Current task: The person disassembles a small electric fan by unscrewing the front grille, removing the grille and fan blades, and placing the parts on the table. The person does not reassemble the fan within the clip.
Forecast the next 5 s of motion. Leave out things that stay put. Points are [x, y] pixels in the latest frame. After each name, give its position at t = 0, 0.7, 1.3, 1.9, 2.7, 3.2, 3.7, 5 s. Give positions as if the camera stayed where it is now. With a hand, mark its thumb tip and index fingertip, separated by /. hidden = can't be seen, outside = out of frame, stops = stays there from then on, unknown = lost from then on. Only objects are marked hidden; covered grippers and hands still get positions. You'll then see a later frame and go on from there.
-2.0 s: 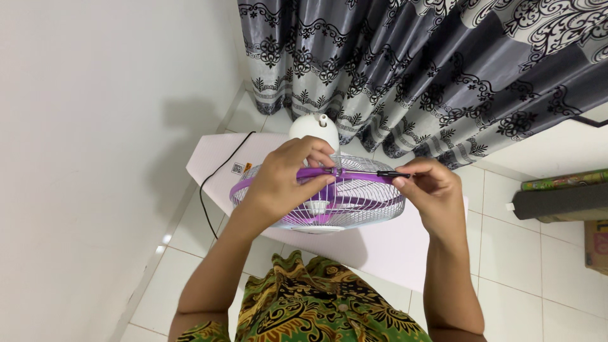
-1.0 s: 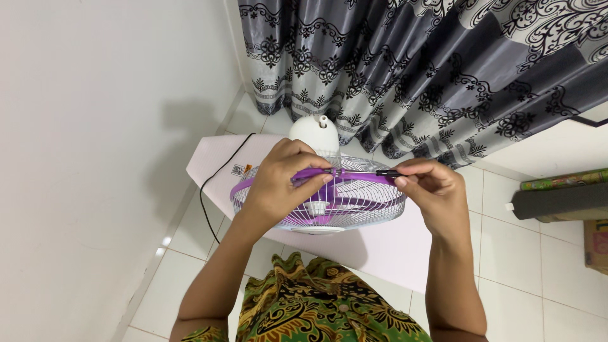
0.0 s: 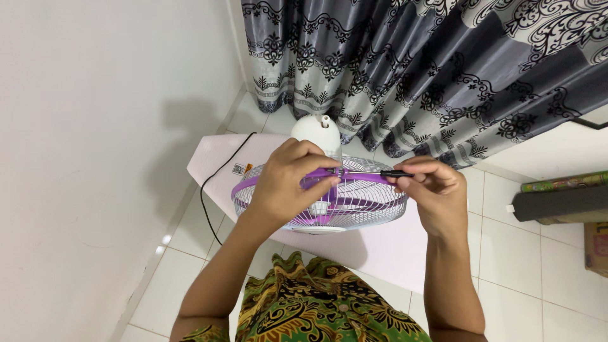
right hand: [402, 180]/[406, 170] [395, 177]/[395, 162] [397, 179]/[393, 163] [390, 176]/[389, 164] [385, 185]/[386, 171] [389, 177]/[380, 163] [381, 182]/[381, 166] [389, 176]/[386, 158]

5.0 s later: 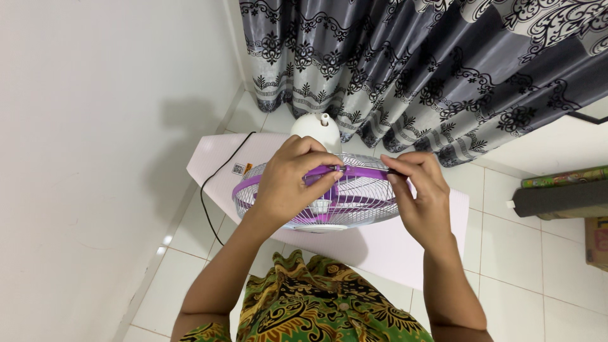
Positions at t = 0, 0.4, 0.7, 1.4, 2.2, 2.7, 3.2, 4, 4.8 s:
small black-handled screwdriver: [387, 171] [401, 175] [405, 178] [436, 181] [378, 226] stops
purple grille rim ring: [324, 179] [325, 177] [325, 176] [347, 167] [362, 169] [363, 167] [351, 177] [338, 180] [340, 182]
left hand: [340, 177]/[337, 164] [328, 180]/[330, 157] [322, 176]/[323, 163] [327, 168]/[327, 152] [333, 168]/[334, 150] [331, 169]/[331, 149] [313, 180]/[311, 159] [305, 182]/[303, 169] [308, 182]/[303, 173]
right hand: [389, 175]/[385, 157] [381, 183]/[381, 157] [384, 180]/[381, 161] [443, 189]/[433, 179] [377, 222]/[380, 219] [397, 208]/[398, 206] [414, 182]/[418, 161] [394, 181]/[395, 167] [394, 179]/[396, 171]

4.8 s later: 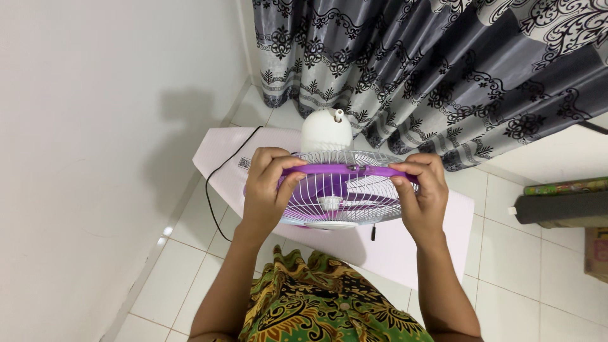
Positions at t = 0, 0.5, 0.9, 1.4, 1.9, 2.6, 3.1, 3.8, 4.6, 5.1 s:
white wire front grille: [333, 204] [332, 205] [333, 204] [332, 205] [333, 199] stops
purple grille rim ring: [338, 175] [337, 175] [339, 173] [337, 175] [335, 167] [331, 161] stops
left hand: [306, 174]/[302, 164] [301, 209]/[288, 159] [299, 205]/[282, 166] [291, 212]/[262, 170] [252, 214]/[234, 180] [260, 214]/[239, 180] [270, 207]/[242, 178] [256, 167]/[260, 158] [267, 167]/[267, 154] [277, 158]/[278, 152]
right hand: [392, 175]/[395, 167] [394, 176]/[394, 165] [386, 173]/[388, 162] [396, 183]/[406, 149] [423, 203]/[437, 157] [393, 206]/[419, 162] [404, 204]/[416, 169] [387, 163]/[386, 154] stops

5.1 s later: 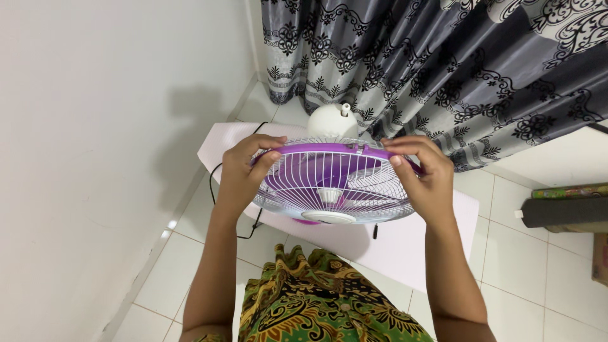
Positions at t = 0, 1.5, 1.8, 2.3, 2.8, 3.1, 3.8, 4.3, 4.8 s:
white wire front grille: [331, 193] [332, 195] [332, 194] [302, 229] [306, 237] [297, 232] [318, 230] [420, 258] [427, 214]
purple grille rim ring: [334, 158] [337, 159] [338, 159] [337, 160] [328, 152] [326, 153] [331, 148] [336, 136] [334, 126]
left hand: [279, 152]/[280, 146] [280, 155]/[281, 150] [282, 153]/[283, 150] [271, 148]/[280, 144] [271, 147]/[276, 134] [268, 144]/[274, 133] [272, 134]/[276, 126] [276, 127]/[277, 120] [283, 122]/[275, 117]
right hand: [392, 155]/[390, 149] [397, 155]/[396, 155] [400, 152]/[397, 154] [360, 199]/[376, 177] [346, 248]/[331, 226] [320, 269]/[309, 250] [368, 263]/[363, 261] [421, 300]/[416, 295] [403, 250]/[402, 242]

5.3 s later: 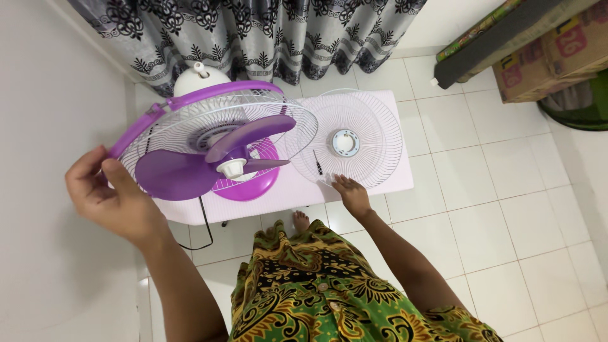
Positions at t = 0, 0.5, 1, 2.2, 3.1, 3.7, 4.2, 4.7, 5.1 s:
purple grille rim ring: [195, 119] [185, 118] [188, 134] [230, 150] [283, 191] [394, 153] [357, 142] [349, 144] [348, 152]
left hand: [111, 158]/[105, 155] [106, 163]/[102, 160] [108, 173]/[105, 167] [141, 189]/[133, 182] [233, 232]/[232, 219] [334, 197]/[334, 190] [317, 190]/[323, 187] [312, 189]/[316, 185] [311, 190]/[317, 185]
right hand: [341, 186]/[333, 181] [329, 179]/[330, 166] [277, 100]/[258, 68] [296, 122]/[282, 106] [350, 174]/[336, 160] [435, 202]/[429, 189] [385, 196]/[383, 191] [373, 194]/[371, 191] [372, 198]/[369, 195]

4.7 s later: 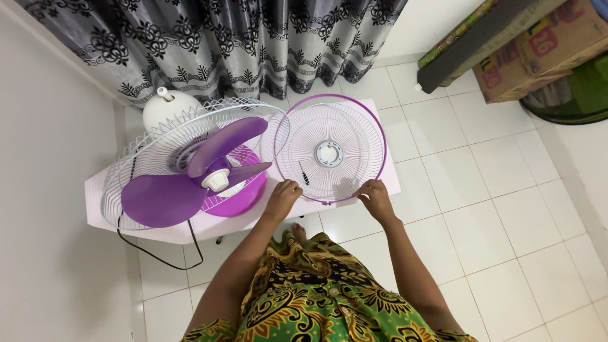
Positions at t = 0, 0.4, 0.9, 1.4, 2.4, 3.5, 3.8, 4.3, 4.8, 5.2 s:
white and purple table fan: [196, 155] [196, 155] [196, 155] [196, 155] [206, 156] [241, 152] [243, 155] [239, 146] [236, 143] [232, 141]
left hand: [296, 195]/[300, 191] [296, 196]/[302, 191] [304, 195]/[307, 182] [196, 202]/[188, 199] [160, 172]/[162, 148] [219, 159]/[218, 144] [220, 166]/[221, 154] [221, 169]/[205, 160] [220, 167]/[201, 158] [199, 177]/[173, 161]
right hand: [357, 196]/[354, 193] [357, 199]/[353, 196] [355, 192]/[351, 186] [307, 170]/[308, 167] [237, 201]/[237, 184] [261, 158]/[265, 149] [257, 162]/[263, 153] [252, 135]/[252, 132] [244, 123]/[242, 113] [262, 118]/[257, 113]

